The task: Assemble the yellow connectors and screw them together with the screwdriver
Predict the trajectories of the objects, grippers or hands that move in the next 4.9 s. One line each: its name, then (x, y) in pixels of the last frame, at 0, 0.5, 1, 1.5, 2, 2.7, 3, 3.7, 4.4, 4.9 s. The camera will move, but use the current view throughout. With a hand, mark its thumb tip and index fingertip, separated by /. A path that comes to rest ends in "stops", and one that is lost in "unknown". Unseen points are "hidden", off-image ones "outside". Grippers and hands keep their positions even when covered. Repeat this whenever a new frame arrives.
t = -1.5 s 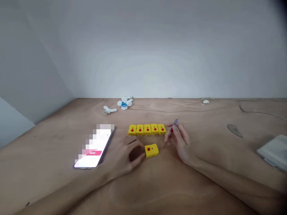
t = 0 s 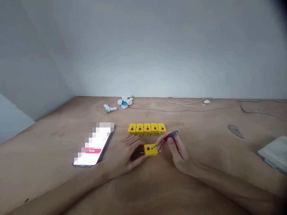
right hand: (169, 138)/(162, 141) (161, 138)/(162, 137) (165, 138)/(160, 138) (161, 134)/(160, 137) (162, 134)/(160, 137) (164, 135)/(157, 135) (162, 136)/(163, 136) (162, 139)/(161, 136) (158, 137)/(157, 137) (160, 138)/(155, 140)

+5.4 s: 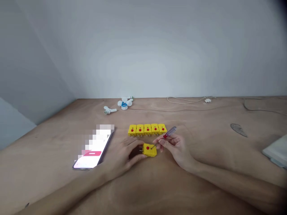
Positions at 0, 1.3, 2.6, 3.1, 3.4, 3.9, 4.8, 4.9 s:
right hand: (158, 139)/(156, 141) (160, 139)/(157, 141) (166, 136)/(163, 138) (166, 135)/(163, 139) (164, 137)/(163, 138) (166, 134)/(161, 135) (160, 140)/(164, 139) (160, 139)/(162, 140)

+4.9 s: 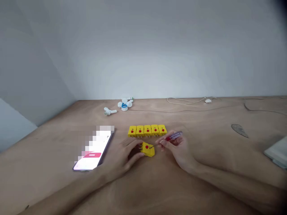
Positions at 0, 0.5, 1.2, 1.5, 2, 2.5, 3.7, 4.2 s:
yellow plug connector with red button: (148, 149) (149, 150) (149, 150) (150, 152) (149, 154) stops
small screwdriver with clear and red handle: (167, 139) (170, 134) (162, 140) (161, 139) (158, 147) (158, 149) (161, 139) (161, 138)
left hand: (144, 153)/(145, 147) (144, 153)/(146, 147) (145, 154)/(147, 148) (145, 160)/(146, 151) (144, 161)/(145, 152) (144, 161)/(146, 151) (145, 163)/(148, 153) (144, 162)/(148, 152)
right hand: (160, 140)/(162, 141) (167, 134)/(162, 135) (154, 145)/(154, 146) (159, 148)/(160, 148) (153, 161)/(151, 150) (152, 160)/(150, 151) (155, 140)/(156, 143) (157, 141)/(155, 140)

